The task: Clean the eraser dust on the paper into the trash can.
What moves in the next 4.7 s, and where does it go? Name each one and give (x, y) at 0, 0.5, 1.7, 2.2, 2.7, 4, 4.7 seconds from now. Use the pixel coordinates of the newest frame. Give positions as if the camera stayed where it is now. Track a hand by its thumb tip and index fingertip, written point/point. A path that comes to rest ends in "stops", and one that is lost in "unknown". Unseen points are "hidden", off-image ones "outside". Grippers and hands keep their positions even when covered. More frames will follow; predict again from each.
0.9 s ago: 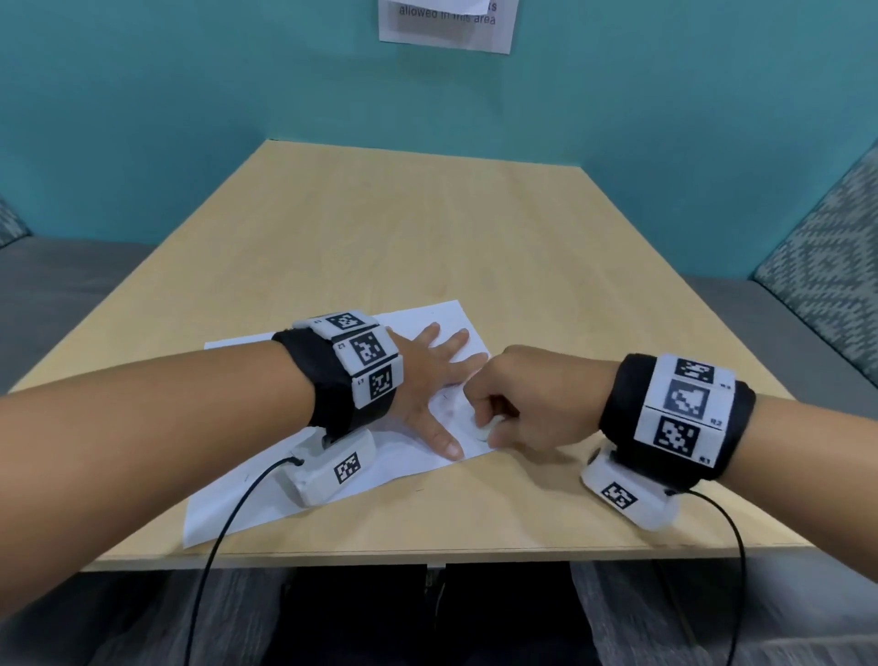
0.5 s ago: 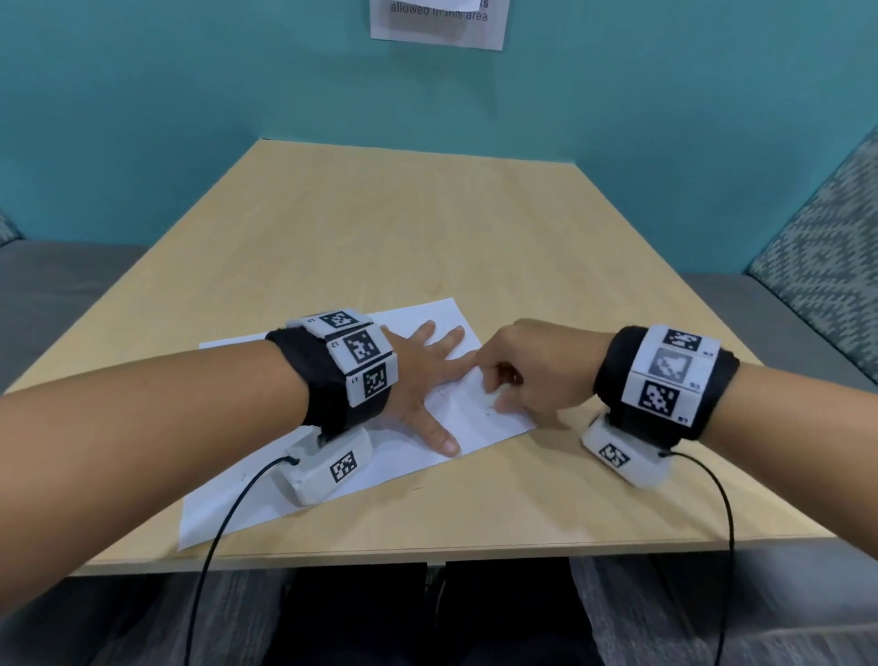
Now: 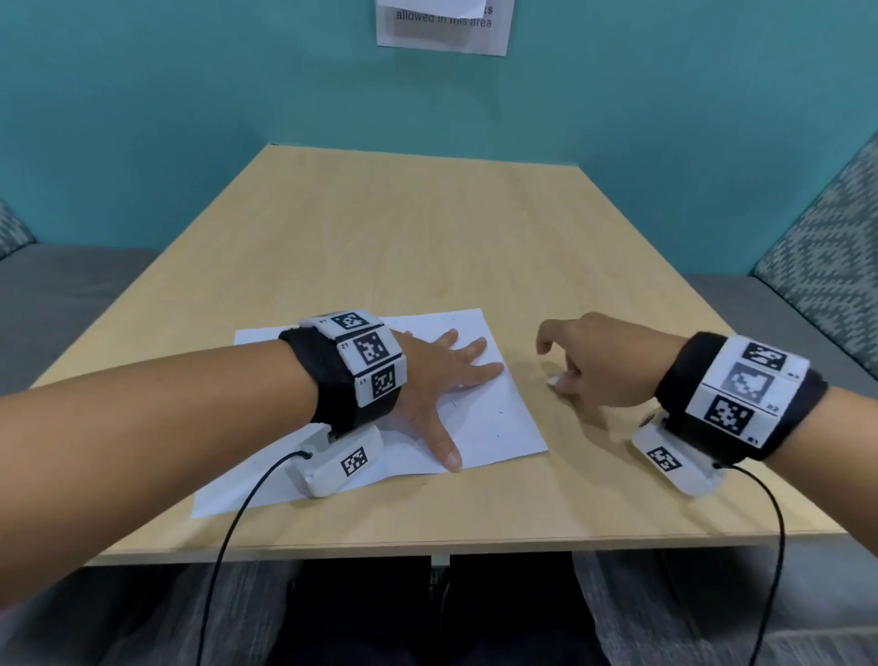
white sheet of paper: (377, 408) (382, 409) outside outside outside outside outside
left hand: (455, 466)/(499, 361) (345, 361)/(338, 244) outside outside outside outside outside
right hand: (549, 381)/(543, 356) (537, 405)/(543, 382) (323, 659)/(310, 665) outside outside/(170, 648) outside outside

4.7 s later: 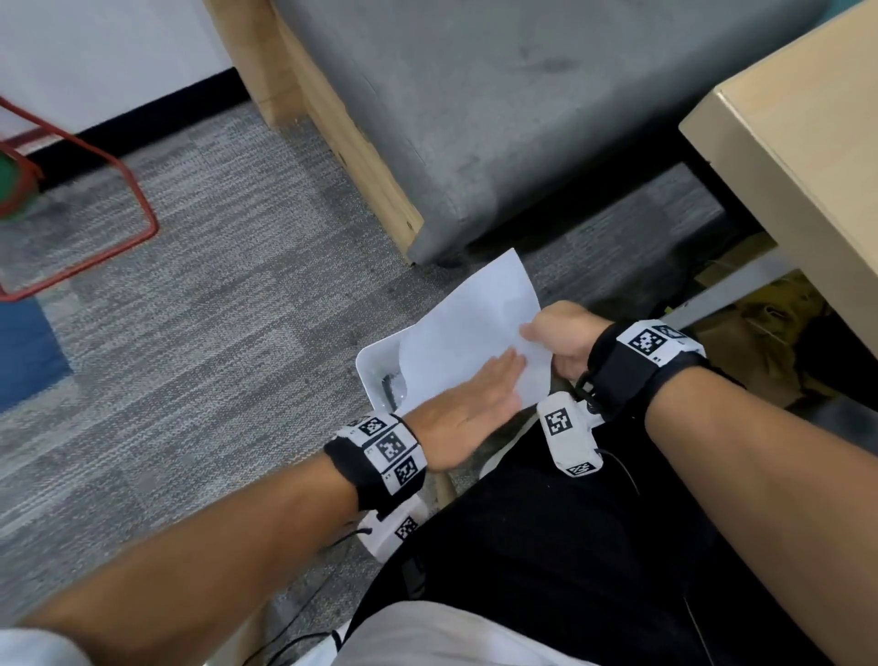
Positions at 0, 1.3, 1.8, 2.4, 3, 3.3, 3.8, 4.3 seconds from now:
white sheet of paper: (469, 341) (483, 350) (483, 351) (493, 359) (503, 357) (543, 401) outside outside
left hand: (515, 401)/(516, 362) (467, 362)/(455, 324) (458, 369)/(452, 343) (465, 364)/(455, 350) (462, 391)/(446, 366) (380, 320)/(390, 309) outside outside
right hand: (529, 337)/(512, 341) (538, 347)/(530, 341) (538, 353)/(531, 346) (543, 358)/(524, 355) (569, 357)/(541, 346) (624, 393)/(590, 394) unknown

